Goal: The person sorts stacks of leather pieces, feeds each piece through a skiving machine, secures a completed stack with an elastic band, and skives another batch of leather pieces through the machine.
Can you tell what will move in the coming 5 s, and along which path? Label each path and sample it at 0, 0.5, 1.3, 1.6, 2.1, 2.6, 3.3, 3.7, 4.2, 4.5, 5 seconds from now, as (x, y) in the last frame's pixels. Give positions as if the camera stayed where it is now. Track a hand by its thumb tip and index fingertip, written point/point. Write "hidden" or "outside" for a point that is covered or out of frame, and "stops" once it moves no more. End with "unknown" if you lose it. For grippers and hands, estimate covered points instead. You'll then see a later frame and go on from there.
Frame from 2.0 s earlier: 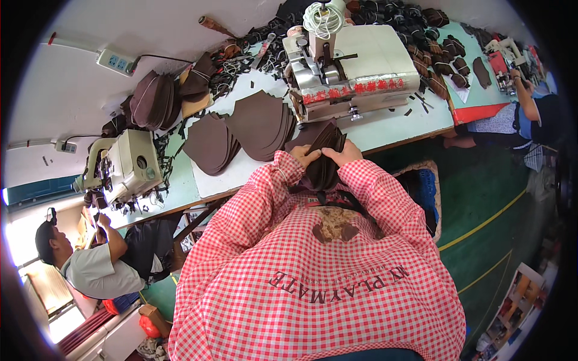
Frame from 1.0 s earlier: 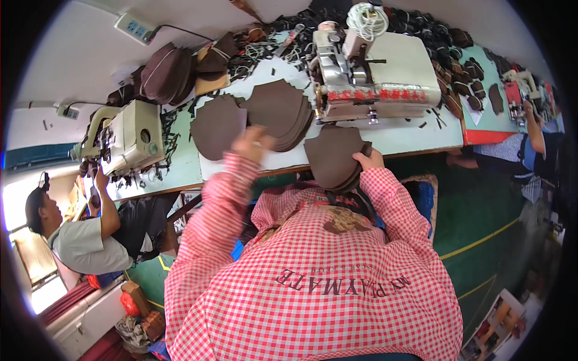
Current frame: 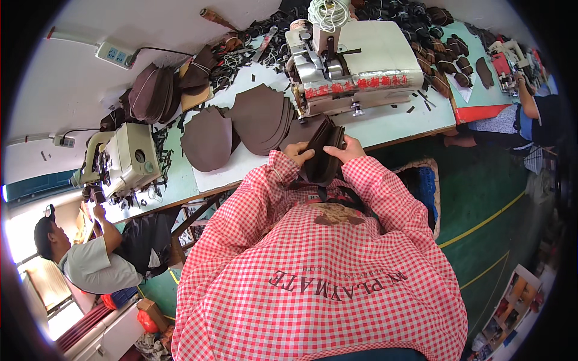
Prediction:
stack of brown leather pieces: (322, 148) (320, 146) (312, 139) (320, 145) (332, 154) (262, 111) hidden hidden hidden hidden hidden
thick stack of brown leather pieces: (262, 119) (262, 119) (262, 119) (262, 119) (262, 119) (262, 119) (245, 104) (250, 129) (251, 129) (260, 128) (266, 131)
left hand: (313, 152)/(314, 145) (312, 152)/(314, 151) (328, 154)/(319, 148) (322, 148)/(319, 149) (308, 142)/(302, 145) (195, 145)/(191, 148) (207, 138)/(189, 136) (237, 138)/(223, 130) (256, 116)/(243, 107) (270, 127)/(269, 109) (219, 147)/(227, 158)
right hand: (326, 149)/(330, 139) (328, 148)/(335, 140) (323, 148)/(330, 143) (322, 156)/(332, 144) (348, 153)/(355, 146) (279, 115)/(287, 114) (268, 112)/(277, 108) (277, 134)/(291, 134) (273, 141)/(297, 130) (273, 145)/(291, 136) (334, 68)/(337, 50)

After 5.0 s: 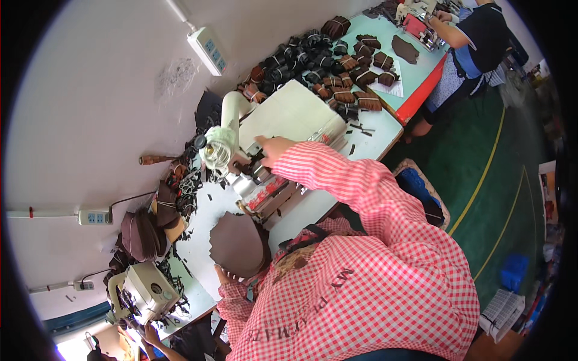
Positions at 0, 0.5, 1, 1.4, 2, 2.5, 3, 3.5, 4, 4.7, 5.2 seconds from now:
thick stack of brown leather pieces: (239, 245) (236, 232) (226, 251) stops
brown leather piece: hidden hidden hidden (266, 215) (257, 218) (302, 119) (302, 126) (302, 126) hidden hidden hidden
brown leather piece: hidden hidden hidden hidden hidden hidden (263, 216) (278, 201) (304, 126) stops
left hand: (213, 263)/(226, 265) (218, 242)/(192, 237) (226, 220)/(219, 211) (252, 196)/(255, 197) (252, 186)/(253, 183) (222, 223)/(218, 218) (249, 205)/(250, 209) (248, 183)/(250, 179) (224, 226)/(217, 216) (243, 205)/(250, 202) (247, 188)/(246, 187)
right hand: (264, 163)/(259, 141) (269, 174)/(269, 172) (355, 198)/(353, 193) (299, 218)/(289, 210) (280, 223)/(268, 209) (318, 140)/(311, 135) (293, 224)/(281, 218) (300, 193)/(293, 173) (299, 166)/(293, 159) (299, 216)/(287, 209) (277, 211)/(267, 201)

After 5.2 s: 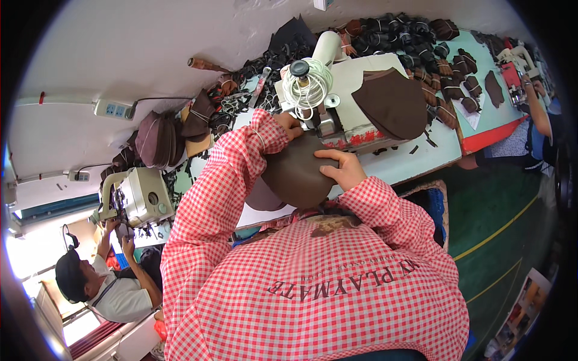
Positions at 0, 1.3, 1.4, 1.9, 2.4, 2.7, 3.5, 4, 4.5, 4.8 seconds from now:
brown leather piece: (299, 170) (394, 106) (394, 106) (394, 106) hidden hidden hidden hidden hidden hidden
brown leather piece: hidden (307, 174) (304, 170) (300, 172) (405, 94) (394, 108) (394, 108) (394, 108) hidden hidden
brown leather piece: hidden hidden hidden hidden hidden hidden (305, 176) (313, 167) (410, 92) (397, 108)
left hand: (300, 132)/(298, 130) (297, 144)/(296, 144) (301, 136)/(299, 139) (308, 131)/(305, 130) (255, 161)/(249, 149) (254, 161)/(250, 148) (305, 141)/(303, 141) (313, 127)/(307, 121) (255, 159)/(251, 150) (253, 157)/(255, 150)
right hand: (323, 170)/(316, 156) (333, 173)/(326, 160) (334, 172)/(327, 160) (329, 175)/(325, 157) (407, 118)/(404, 110) (347, 165)/(347, 154) (327, 174)/(320, 165) (337, 167)/(330, 158) (408, 123)/(403, 118) (349, 170)/(346, 160)

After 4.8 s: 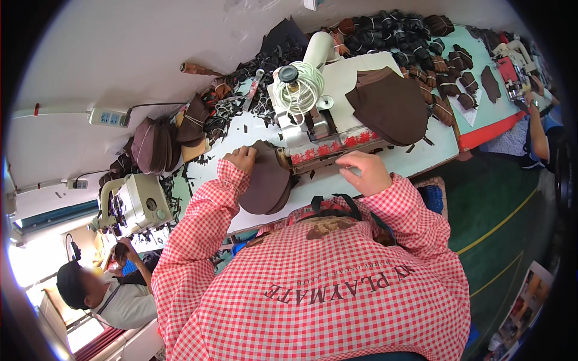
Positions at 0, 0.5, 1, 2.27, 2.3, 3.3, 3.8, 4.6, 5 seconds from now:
brown leather piece: hidden (296, 173) (298, 173) (392, 106) (392, 106) hidden hidden hidden hidden
brown leather piece: hidden hidden hidden (297, 173) (297, 174) (396, 108) (396, 108) (396, 108) hidden
brown leather piece: hidden hidden hidden hidden hidden hidden (300, 170) (424, 88) (396, 107)
left hand: (249, 160)/(250, 153) (287, 167)/(290, 167) (297, 138)/(296, 134) (295, 140)/(293, 140) (295, 138)/(293, 138) (250, 161)/(254, 147) (295, 144)/(295, 144) (255, 146)/(247, 138) (252, 164)/(248, 149)
right hand: (345, 172)/(341, 162) (335, 199)/(325, 188) (321, 177)/(314, 164) (325, 178)/(317, 165) (322, 178)/(315, 164) (352, 160)/(351, 151) (328, 177)/(321, 166) (451, 110)/(453, 96) (343, 171)/(341, 161)

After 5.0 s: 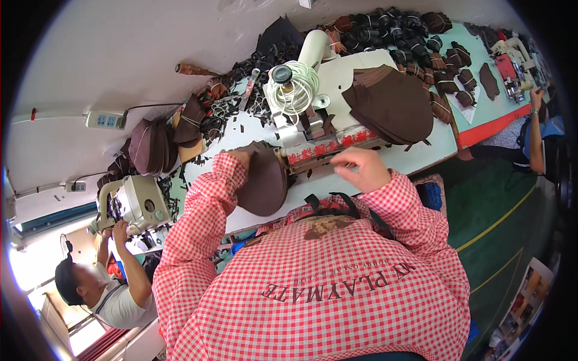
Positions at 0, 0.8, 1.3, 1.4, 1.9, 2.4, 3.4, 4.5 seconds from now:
brown leather piece: hidden (294, 174) (410, 106) (400, 107) (400, 107) (400, 107) hidden hidden
brown leather piece: hidden hidden hidden hidden hidden (294, 179) (416, 91) (400, 105)
left hand: (249, 163)/(246, 148) (296, 136)/(292, 134) (262, 135)/(253, 130) (248, 161)/(243, 147) (249, 158)/(245, 150) (295, 153)/(295, 152) (243, 160)/(239, 149) (289, 138)/(288, 139)
right hand: (341, 170)/(339, 161) (322, 177)/(315, 163) (450, 115)/(451, 102) (446, 111)/(445, 102) (341, 176)/(340, 164) (328, 194)/(319, 184) (434, 110)/(429, 101) (319, 174)/(315, 159)

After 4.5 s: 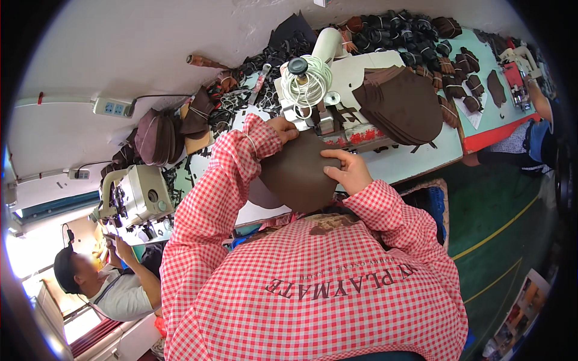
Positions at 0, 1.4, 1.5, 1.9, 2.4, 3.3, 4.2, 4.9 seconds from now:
brown leather piece: (300, 171) (406, 105) (406, 105) (406, 105) hidden hidden hidden hidden
brown leather piece: hidden (310, 168) (313, 169) (301, 172) (383, 122) (409, 110) hidden hidden
brown leather piece: hidden hidden hidden hidden hidden (298, 186) (425, 107) (407, 108)
left hand: (296, 134)/(295, 135) (292, 162)/(297, 163) (298, 152)/(299, 154) (299, 135)/(296, 135) (287, 118)/(284, 119) (300, 174)/(305, 170) (266, 128)/(261, 121) (277, 178)/(282, 174)
right hand: (325, 171)/(322, 155) (343, 190)/(335, 179) (338, 181)/(331, 168) (325, 174)/(318, 160) (413, 128)/(416, 107) (340, 194)/(331, 184) (468, 127)/(470, 110) (350, 185)/(344, 174)

